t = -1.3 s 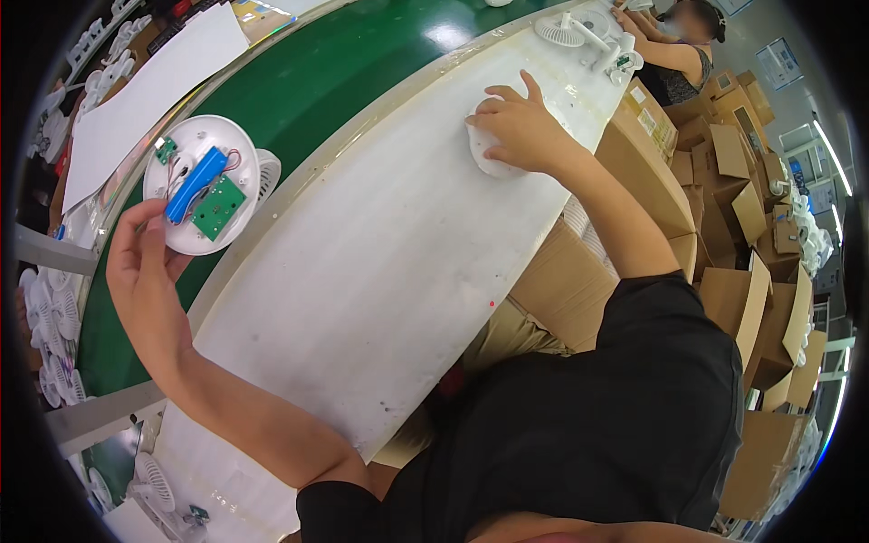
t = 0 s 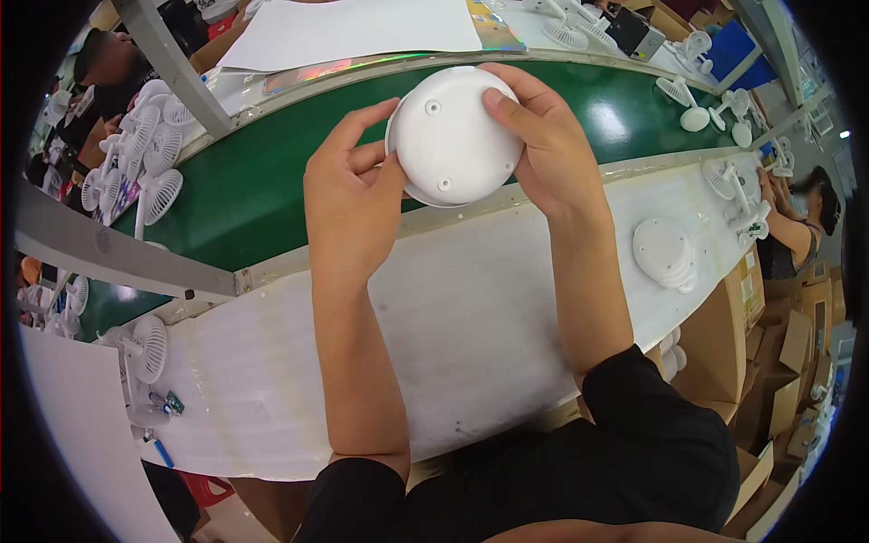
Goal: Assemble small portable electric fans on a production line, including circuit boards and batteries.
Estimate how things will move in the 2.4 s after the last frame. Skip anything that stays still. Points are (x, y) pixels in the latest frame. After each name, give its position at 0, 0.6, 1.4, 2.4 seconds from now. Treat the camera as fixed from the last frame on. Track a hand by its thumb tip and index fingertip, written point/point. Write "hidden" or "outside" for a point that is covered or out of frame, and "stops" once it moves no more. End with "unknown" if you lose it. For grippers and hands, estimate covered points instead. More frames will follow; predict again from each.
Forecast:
small white portable fan: (394, 152) (425, 133) (503, 92) (390, 240)
round white base cover: (458, 136) (459, 142) (525, 172) (328, 308)
left hand: (397, 159)/(395, 110) (425, 153)/(414, 114) (520, 214)/(449, 105) (127, 293)/(209, 221)
right hand: (491, 94)/(475, 70) (480, 109)/(471, 78) (540, 212)/(545, 100) (391, 341)/(327, 233)

